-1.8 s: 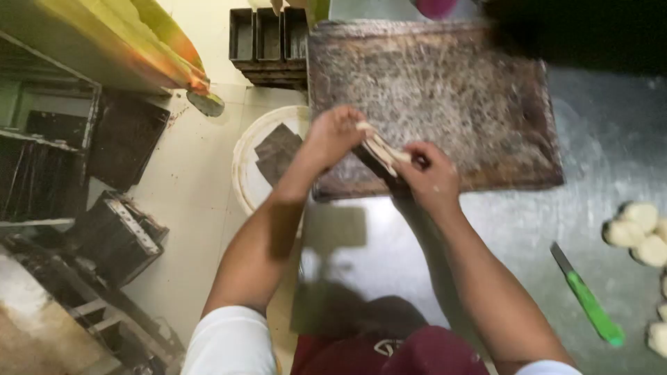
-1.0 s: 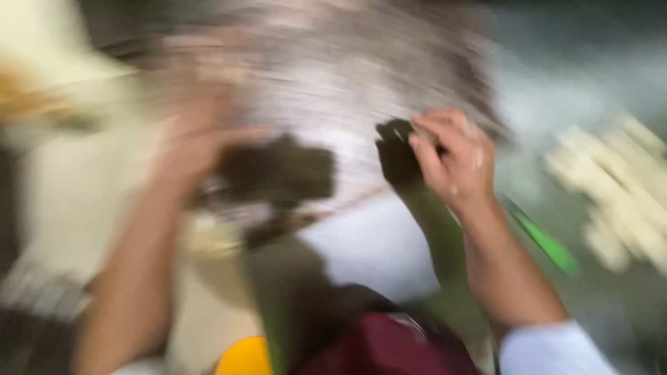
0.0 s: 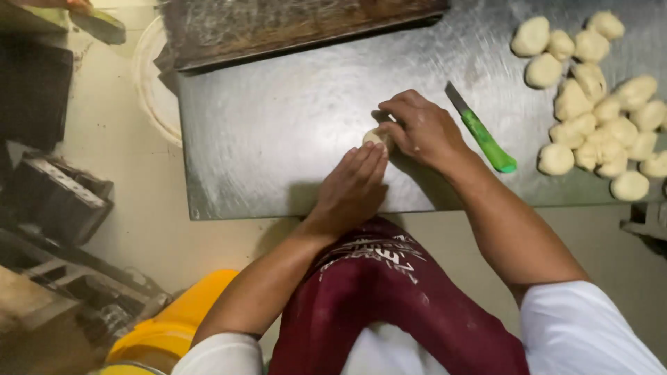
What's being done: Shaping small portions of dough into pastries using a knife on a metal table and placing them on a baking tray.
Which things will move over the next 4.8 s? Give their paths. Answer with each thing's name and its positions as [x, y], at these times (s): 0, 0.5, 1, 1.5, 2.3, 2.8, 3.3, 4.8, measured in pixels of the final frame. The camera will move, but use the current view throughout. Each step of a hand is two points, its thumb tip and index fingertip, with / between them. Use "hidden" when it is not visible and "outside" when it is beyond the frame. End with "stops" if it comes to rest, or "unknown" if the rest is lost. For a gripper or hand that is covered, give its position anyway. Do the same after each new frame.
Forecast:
green-handled knife: [480, 129] [480, 129] [433, 199] [374, 165] [393, 206] [457, 118] stops
small dough piece: [376, 142] [382, 138] [386, 145] [378, 144] [381, 147] [384, 129] [370, 140] outside
left hand: [388, 183]/[389, 155] [400, 199]/[396, 150] [350, 159]/[351, 121] [350, 178]/[367, 152] [380, 168]/[376, 155] [378, 122]/[357, 108] [366, 171]/[357, 167] outside
right hand: [382, 128]/[380, 108] [416, 116]/[420, 92] [425, 218]/[430, 174] [370, 200]/[379, 158] [393, 246]/[395, 207] [395, 158]/[405, 144] [379, 171]/[376, 164] outside

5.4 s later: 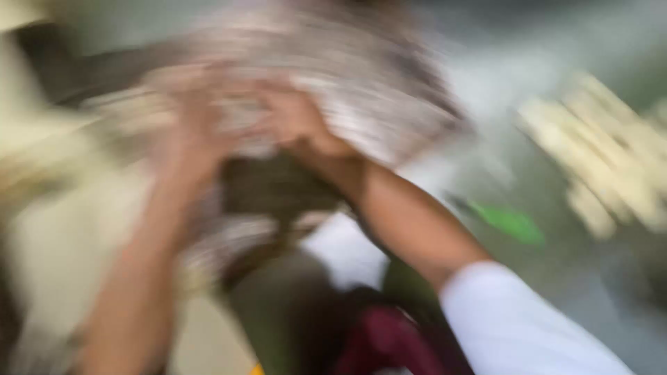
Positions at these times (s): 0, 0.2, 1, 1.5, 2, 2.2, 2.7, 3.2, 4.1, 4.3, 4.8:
green-handled knife: [502, 220] [502, 220] [502, 220] [502, 220] [502, 220] [502, 220] [502, 220] [502, 220] [502, 220] [490, 237] [459, 357]
small dough piece: hidden hidden hidden hidden hidden hidden [538, 204] [377, 340] [383, 336] [381, 322] [386, 331]
bunch of dough balls: hidden hidden [621, 147] [619, 149] [622, 140] [661, 134] [413, 206] stops
left hand: [251, 133]/[215, 72] [290, 150]/[242, 79] [641, 140]/[621, 118] outside/[658, 123] outside outside [417, 276]/[395, 242] [382, 366]/[376, 359] [424, 345]/[414, 330] [418, 336]/[394, 316] [378, 362]/[364, 340]
right hand: [250, 114]/[234, 93] [449, 162]/[447, 147] outside outside outside outside [551, 180]/[532, 168] [401, 305]/[395, 290] [354, 334]/[326, 319] [490, 250]/[491, 232] outside/[458, 333]

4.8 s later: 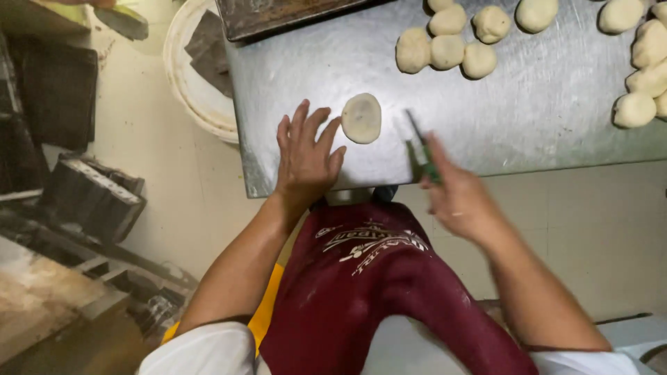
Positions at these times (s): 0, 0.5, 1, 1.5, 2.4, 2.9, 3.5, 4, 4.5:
green-handled knife: [423, 149] [367, 143] [375, 142] [430, 106] [448, 127] stops
small dough piece: [362, 118] [356, 119] [358, 116] [355, 100] [341, 128] [368, 140] [362, 64] outside outside
left hand: [344, 147]/[338, 120] [338, 156]/[338, 127] [363, 148]/[359, 129] [339, 74]/[317, 63] [358, 176]/[334, 152] [357, 145]/[352, 130] [350, 68]/[344, 55] outside outside
right hand: [433, 191]/[432, 134] [371, 192]/[362, 145] [382, 185]/[373, 137] [430, 133]/[424, 109] [335, 90]/[322, 58] [387, 142]/[385, 133] [378, 82]/[387, 67] outside outside

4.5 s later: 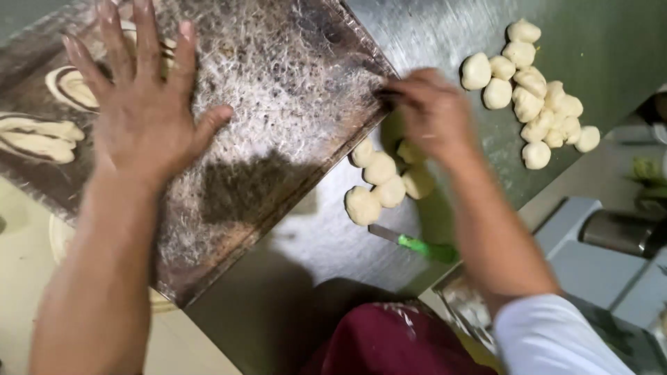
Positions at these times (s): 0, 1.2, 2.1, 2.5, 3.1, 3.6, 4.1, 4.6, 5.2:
green-handled knife: [413, 244] hidden [357, 293] [375, 287] [408, 244] [429, 238] stops
small dough piece: [413, 149] [342, 266] [344, 250] [348, 256] [338, 259] [324, 242] [345, 268] [357, 266] [362, 252]
left hand: [239, 103]/[189, 18] [417, 315]/[393, 296] [366, 328]/[350, 296] [376, 325]/[360, 307] [313, 267]/[319, 258] [343, 307]/[328, 294] [385, 339]/[358, 324] [370, 303]/[366, 290] [378, 281]/[363, 260]
right hand: [405, 100]/[387, 85] [319, 312]/[299, 292] [390, 337]/[363, 300] [410, 338]/[385, 299] [446, 280]/[418, 252] [371, 274]/[363, 259] [375, 287]/[366, 273] [398, 292]/[391, 291] [396, 285]/[394, 259]

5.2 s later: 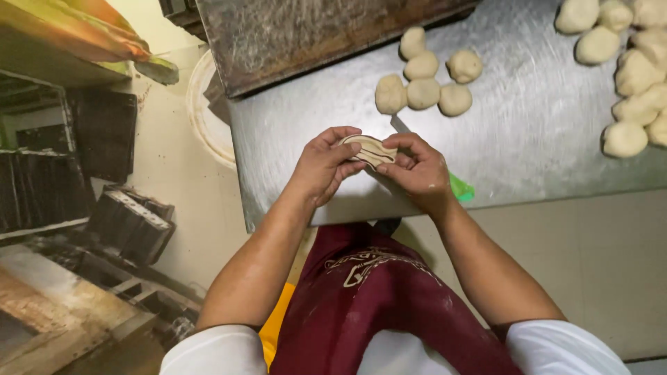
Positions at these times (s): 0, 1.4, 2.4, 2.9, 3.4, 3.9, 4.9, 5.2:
green-handled knife: [450, 179] [450, 179] [434, 160] [426, 150] [343, 156] [350, 149] [457, 158] [457, 158]
small dough piece: [464, 66] [465, 65] [344, 155] [342, 143] [346, 144] [341, 143] [340, 136] [337, 146]
left hand: [359, 147]/[359, 132] [380, 32]/outside [370, 193]/[358, 159] [385, 194]/[357, 147] [338, 188]/[336, 158] [351, 187]/[343, 161] [342, 165]/[330, 155] [333, 170]/[329, 164]
right hand: [375, 168]/[385, 144] [457, 69]/[464, 35] [293, 136]/[293, 115] [440, 189]/[434, 152] [355, 205]/[343, 161] [357, 197]/[348, 155] [355, 155]/[360, 141] [343, 170]/[344, 163]

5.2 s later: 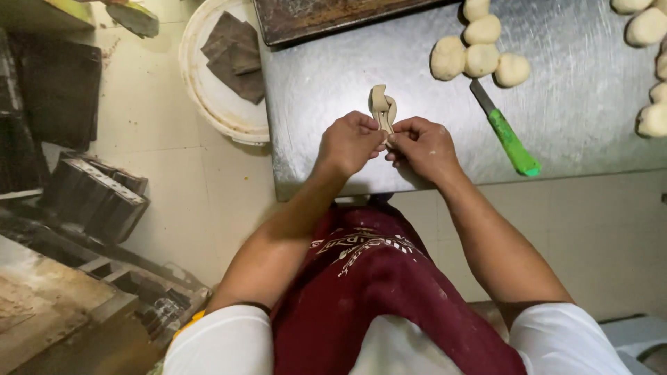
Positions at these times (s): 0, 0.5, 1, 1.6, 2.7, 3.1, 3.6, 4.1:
small dough piece: [382, 112] [389, 124] [393, 129] [443, 53] hidden hidden hidden hidden
small dough piece: [512, 70] [512, 70] [512, 70] [512, 70] [513, 67] [443, 109] [371, 125] [386, 112]
left hand: [383, 137]/[376, 131] [384, 128]/[376, 102] [391, 124]/[380, 111] [436, 42]/[424, 31] unknown
right hand: [392, 139]/[391, 132] [396, 95]/[384, 90] [416, 131]/[416, 122] [458, 60]/[470, 43] [524, 56]/[521, 30] [449, 109]/[445, 85] [335, 104]/[323, 78] [505, 148]/[509, 114]

